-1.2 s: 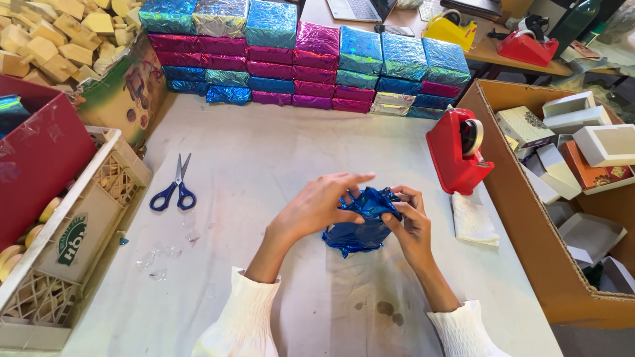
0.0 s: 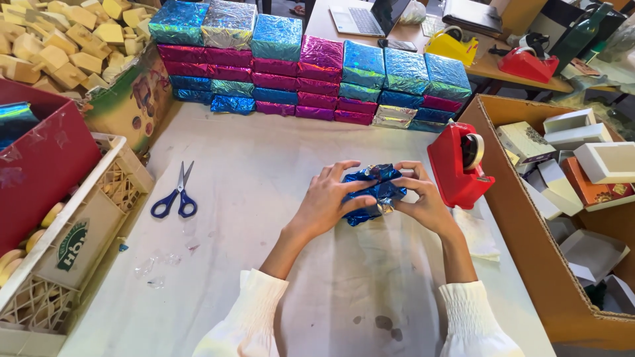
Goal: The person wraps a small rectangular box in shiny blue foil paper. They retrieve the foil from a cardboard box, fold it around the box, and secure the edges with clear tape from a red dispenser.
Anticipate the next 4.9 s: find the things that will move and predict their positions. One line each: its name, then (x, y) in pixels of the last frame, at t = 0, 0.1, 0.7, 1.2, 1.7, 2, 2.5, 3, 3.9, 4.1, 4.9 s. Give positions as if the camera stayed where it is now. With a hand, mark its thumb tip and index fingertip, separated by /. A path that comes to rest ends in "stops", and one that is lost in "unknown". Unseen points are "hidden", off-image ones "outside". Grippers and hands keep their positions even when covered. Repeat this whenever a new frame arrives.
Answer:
left hand: (372, 204)/(370, 183) (371, 196)/(369, 175) (350, 176)/(345, 172) (366, 208)/(362, 187) (366, 185)/(362, 173) (361, 173)/(356, 150) (356, 180)/(357, 174) (368, 190)/(365, 175) (359, 195)/(373, 185) (358, 195)/(376, 190) (357, 173)/(360, 171)
right hand: (390, 206)/(390, 187) (386, 208)/(389, 188) (385, 204)/(386, 183) (382, 211)/(384, 189) (384, 195)/(388, 188) (384, 197)/(388, 189) (385, 194)/(385, 188) (383, 197)/(394, 164) (393, 195)/(397, 160) (395, 197)/(390, 188) (409, 185)/(401, 170)

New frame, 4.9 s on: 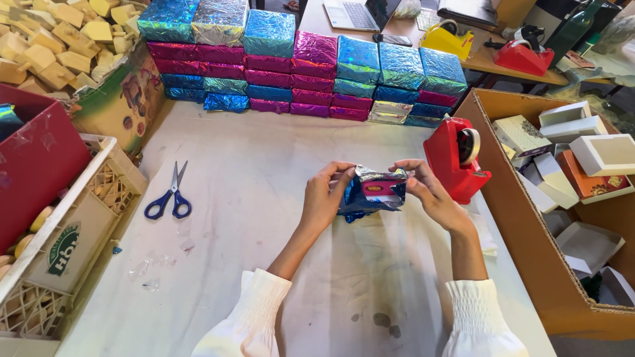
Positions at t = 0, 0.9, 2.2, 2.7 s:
small box in shiny blue foil: (372, 192) (368, 252) (393, 167) (386, 160)
left hand: (353, 170)/(356, 167) (356, 222)/(340, 208) (357, 185)/(356, 163) (349, 170)/(336, 153)
right hand: (406, 180)/(398, 166) (389, 208)/(397, 205) (410, 179)/(415, 156) (418, 175)/(429, 147)

